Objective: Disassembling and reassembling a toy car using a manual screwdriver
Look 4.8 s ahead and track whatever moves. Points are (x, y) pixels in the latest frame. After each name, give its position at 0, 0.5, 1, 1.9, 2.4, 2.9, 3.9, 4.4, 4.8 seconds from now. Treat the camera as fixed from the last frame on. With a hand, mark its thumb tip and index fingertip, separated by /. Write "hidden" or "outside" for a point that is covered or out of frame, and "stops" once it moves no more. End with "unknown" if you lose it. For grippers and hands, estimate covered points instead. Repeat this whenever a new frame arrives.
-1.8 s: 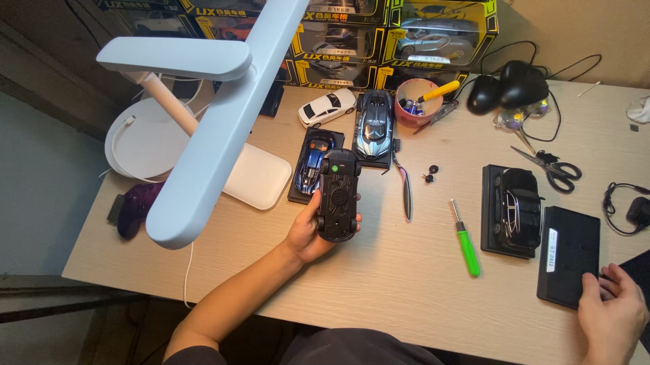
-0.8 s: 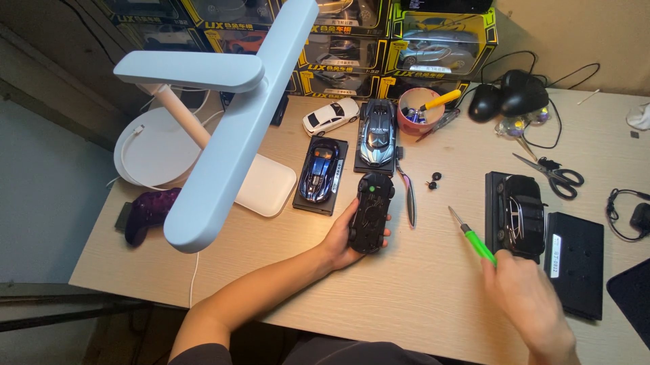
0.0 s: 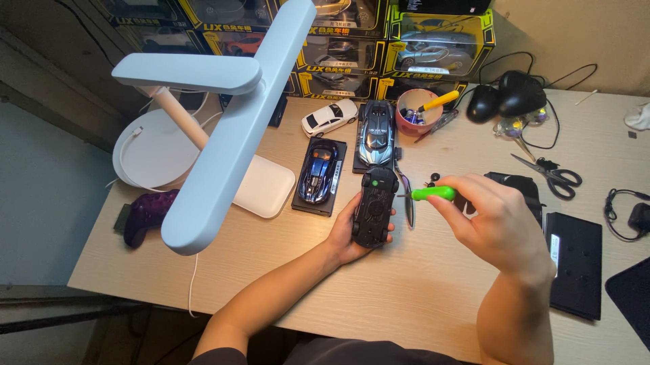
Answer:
green-handled screwdriver: (426, 194) (417, 194) (400, 194) (386, 194) (384, 196) (386, 194) (389, 194) (390, 200) (394, 200)
right hand: (431, 201)/(439, 186) (426, 201)/(426, 184) (408, 188)/(410, 188) (394, 189)/(396, 187) (392, 190)/(392, 188) (391, 185)/(395, 184) (400, 184)/(417, 202) (403, 199)/(396, 194) (413, 209)/(404, 214)

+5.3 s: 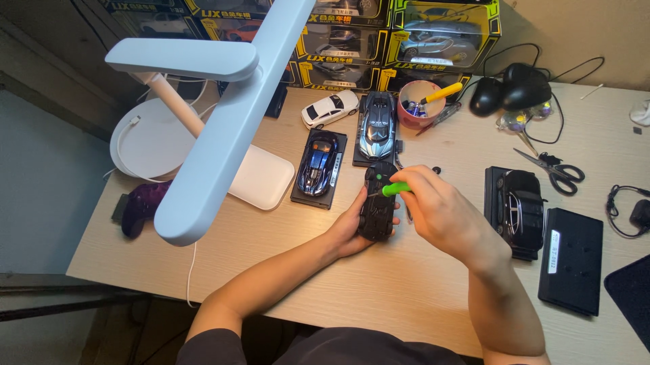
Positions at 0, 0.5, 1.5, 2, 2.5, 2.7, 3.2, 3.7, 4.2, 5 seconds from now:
right hand: (403, 189)/(392, 177) (398, 180)/(405, 173) (400, 183)/(402, 180) (393, 178)/(408, 170) (397, 180)/(404, 179) (388, 188)/(403, 174) (395, 186)/(405, 174) (395, 188)/(409, 173) (405, 182)/(409, 176) (394, 191)/(410, 170)

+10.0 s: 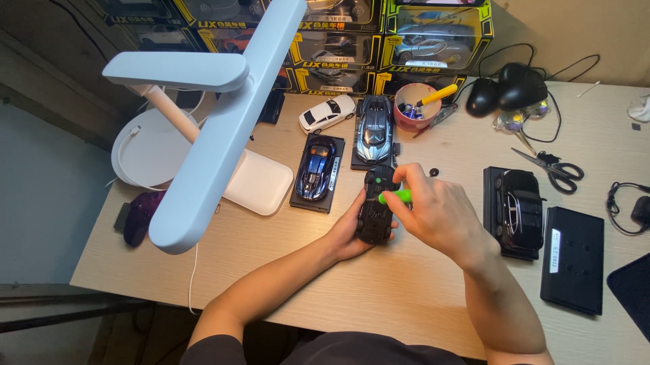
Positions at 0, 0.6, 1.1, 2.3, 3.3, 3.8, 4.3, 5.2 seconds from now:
green-handled screwdriver: (388, 198) (388, 198) (388, 197) (453, 175) (415, 175) (417, 189) (413, 189) (406, 190)
left hand: (365, 187)/(390, 205) (367, 188)/(392, 205) (366, 188)/(390, 203) (351, 185)/(389, 200) stops
right hand: (390, 197)/(399, 180) (380, 199)/(396, 182) (386, 191)/(401, 182) (473, 142)/(456, 145) (396, 174)/(410, 171) (422, 187)/(431, 183) (416, 183)/(422, 179) (406, 177)/(437, 196)

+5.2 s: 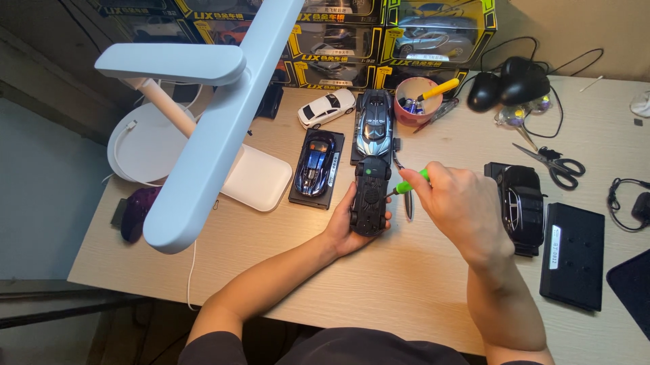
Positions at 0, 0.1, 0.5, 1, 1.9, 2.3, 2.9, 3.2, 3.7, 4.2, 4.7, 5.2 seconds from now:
right hand: (406, 172)/(437, 192) (404, 177)/(433, 193) (402, 192)/(406, 186) (429, 188)/(430, 169) (400, 192)/(415, 181) (407, 190)/(415, 181) (413, 197)/(413, 177) (415, 187)/(412, 175) (411, 190)/(415, 174) (414, 172)/(418, 168) (420, 189)/(421, 167) (417, 180)/(429, 164)

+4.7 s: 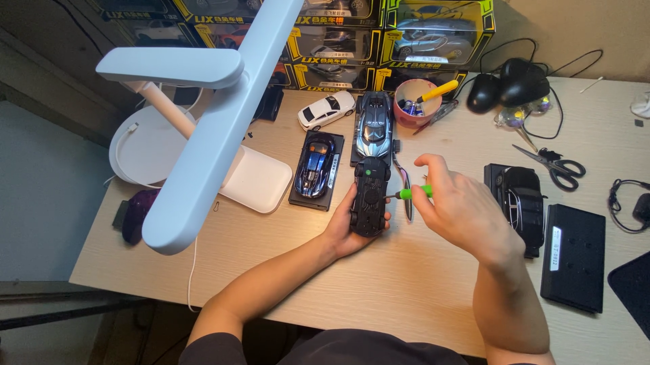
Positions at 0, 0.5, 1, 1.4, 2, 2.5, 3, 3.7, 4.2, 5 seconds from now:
green-handled screwdriver: (408, 194) (408, 191) (406, 191) (406, 190) (410, 192) (409, 191) (410, 192) (447, 174) (418, 160) (409, 158)
left hand: (354, 185)/(383, 195) (354, 185)/(384, 195) (354, 185)/(384, 195) (354, 183)/(384, 193) (355, 187)/(383, 197) (353, 183)/(383, 193) (354, 184)/(383, 193) (354, 183)/(385, 191) (349, 186)/(362, 174) (365, 203)/(361, 165)
right hand: (420, 190)/(420, 169) (417, 182)/(429, 166) (412, 177)/(419, 161) (417, 188)/(420, 169) (413, 181)/(426, 162) (416, 183)/(420, 165) (418, 197)/(422, 176) (440, 172)/(459, 168) (406, 159)/(406, 152) (417, 155)/(418, 157)

